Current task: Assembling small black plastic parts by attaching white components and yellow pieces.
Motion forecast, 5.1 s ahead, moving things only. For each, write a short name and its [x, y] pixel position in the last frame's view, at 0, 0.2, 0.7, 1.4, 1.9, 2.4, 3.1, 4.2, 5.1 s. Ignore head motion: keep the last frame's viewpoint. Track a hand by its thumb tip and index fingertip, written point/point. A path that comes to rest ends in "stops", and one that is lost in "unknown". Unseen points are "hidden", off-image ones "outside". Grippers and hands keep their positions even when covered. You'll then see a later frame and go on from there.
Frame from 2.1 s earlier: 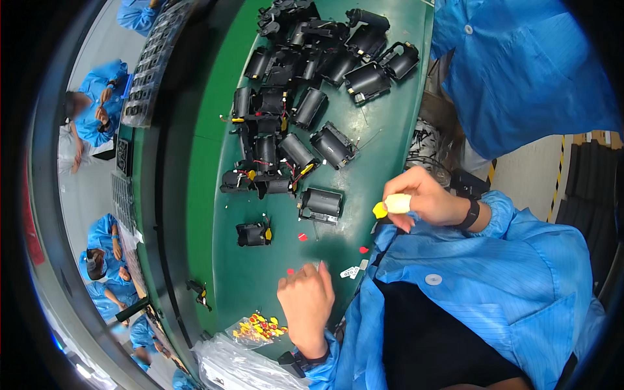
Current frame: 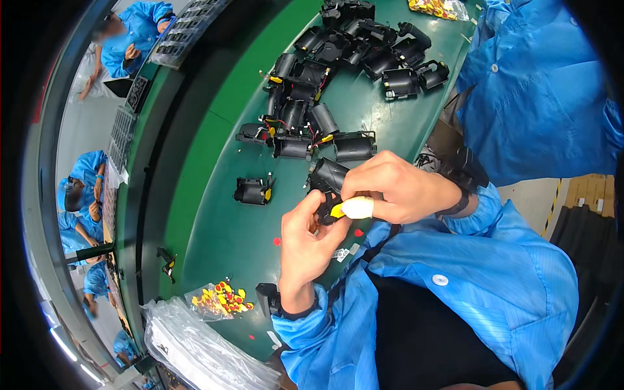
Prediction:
black plastic housing: [329, 205] [327, 207] [327, 205] [330, 215] [318, 199] [284, 171] stops
yellow disc with wires: [337, 211] [337, 211] [336, 212] [337, 233] [336, 219] hidden hidden hidden hidden
yellow disc with wires: hidden hidden hidden hidden hidden hidden [272, 276] [318, 240] [400, 165]
left hand: [350, 218]/[338, 209] [347, 218]/[332, 214] [346, 219]/[331, 217] [343, 237]/[335, 221] [330, 225]/[329, 217] [288, 244]/[276, 240] [271, 279]/[268, 273] [315, 248]/[311, 246] [319, 86]/[308, 84]
right hand: [349, 214]/[354, 206] [348, 212]/[360, 202] [345, 218]/[353, 205] [349, 230]/[322, 190] [356, 220]/[331, 174] [383, 213]/[370, 203] [327, 260]/[320, 257] [327, 231]/[325, 247] [410, 169]/[402, 173]

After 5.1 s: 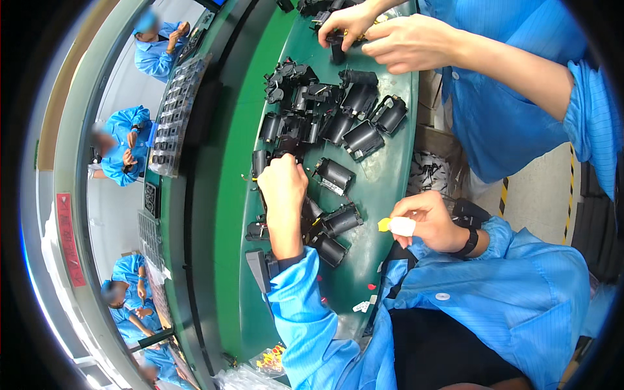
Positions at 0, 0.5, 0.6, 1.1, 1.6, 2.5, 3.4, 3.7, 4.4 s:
black plastic housing: [284, 158] [266, 175] [263, 183] [286, 200] [296, 228] [320, 287] [336, 290] [313, 305] [266, 256]
yellow disc with wires: [384, 224] [336, 207] [302, 183] [242, 151] [288, 216] [325, 292] [345, 305] [320, 291] [278, 263]
left hand: [298, 165]/[287, 168] [262, 190]/[260, 199] [263, 195]/[261, 202] [277, 213]/[273, 199] [313, 267]/[303, 257] [335, 295]/[322, 291] [345, 309]/[340, 299] [333, 320]/[326, 314] [283, 328]/[276, 327]
right hand: [394, 226]/[389, 230] [347, 206]/[344, 211] [311, 186]/[313, 183] [242, 153]/[248, 157] [293, 227]/[292, 220] [329, 299]/[329, 279] [352, 310]/[317, 279] [362, 310]/[323, 273] [374, 281]/[365, 278]

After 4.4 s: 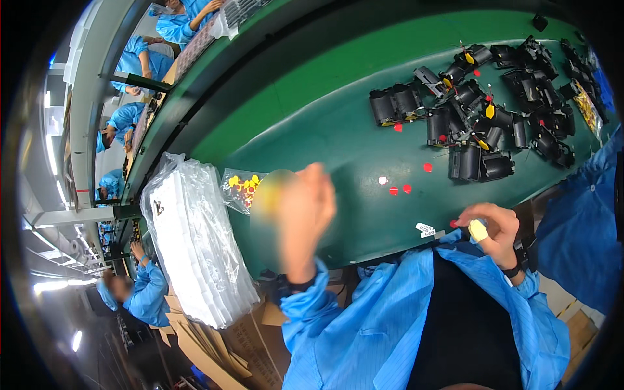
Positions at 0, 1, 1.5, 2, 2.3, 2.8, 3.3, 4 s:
black plastic housing: [546, 146] [546, 146] [546, 146] [546, 146] [546, 146] [538, 137] [548, 176] [505, 224]
yellow disc with wires: hidden [389, 211] [433, 194] [474, 192] [531, 199] [560, 220] [575, 187] [504, 184]
left hand: [326, 177]/[319, 169] [381, 211]/[376, 204] [427, 202]/[425, 200] [411, 201]/[404, 198] [414, 189]/[395, 191] [541, 151]/[533, 135] [536, 198]/[530, 199] [492, 243]/[497, 218]
right hand: [472, 225]/[467, 215] [413, 203]/[403, 203] [446, 193]/[437, 210] [480, 192]/[469, 207] [533, 204]/[520, 216] [558, 225]/[550, 228] [573, 195]/[563, 182] [510, 183]/[499, 193]

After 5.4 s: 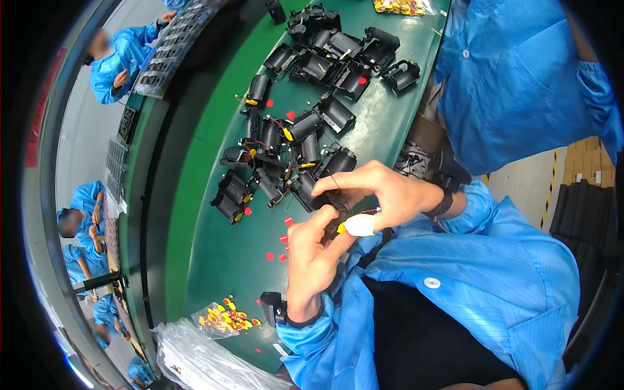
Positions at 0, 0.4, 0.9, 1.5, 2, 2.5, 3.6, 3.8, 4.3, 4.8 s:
black plastic housing: [341, 214] [349, 219] [349, 211] [363, 120] stops
yellow disc with wires: [343, 227] [346, 237] [349, 224] [363, 138] stops
yellow disc with wires: hidden hidden hidden hidden hidden hidden [269, 278] [281, 263] [297, 263] [299, 261]
left hand: [351, 230]/[340, 222] [352, 241]/[341, 232] [346, 226]/[339, 215] [367, 201]/[362, 182] [224, 348]/[230, 345] [235, 291]/[232, 291] [263, 282]/[263, 279] [284, 271]/[283, 267] [298, 272]/[299, 276] [298, 270]/[307, 264]
right hand: [349, 227]/[320, 189] [354, 236]/[325, 195] [358, 231]/[331, 185] [377, 147]/[374, 116] [429, 138]/[420, 115] [329, 270]/[316, 266] [274, 282]/[275, 280] [281, 263]/[282, 261] [299, 270]/[298, 263] [304, 258]/[310, 267]

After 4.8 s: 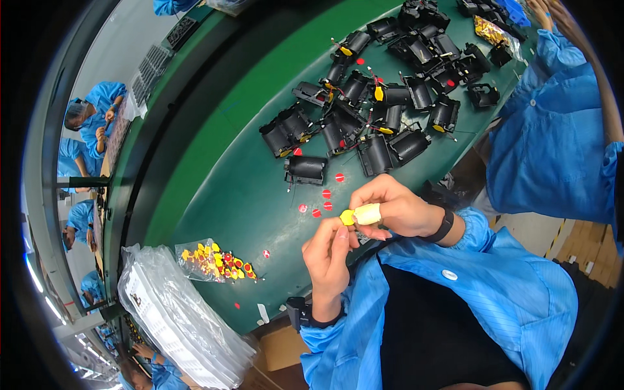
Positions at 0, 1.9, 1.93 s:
yellow disc with wires: [347, 217] [473, 167] [474, 165]
black plastic housing: [384, 29] [394, 33] [395, 38]
left hand: [342, 228]/[351, 225] [416, 51]/[405, 50] [417, 48]/[405, 49]
right hand: [359, 216]/[357, 228] [480, 172]/[473, 174] [482, 171]/[475, 173]

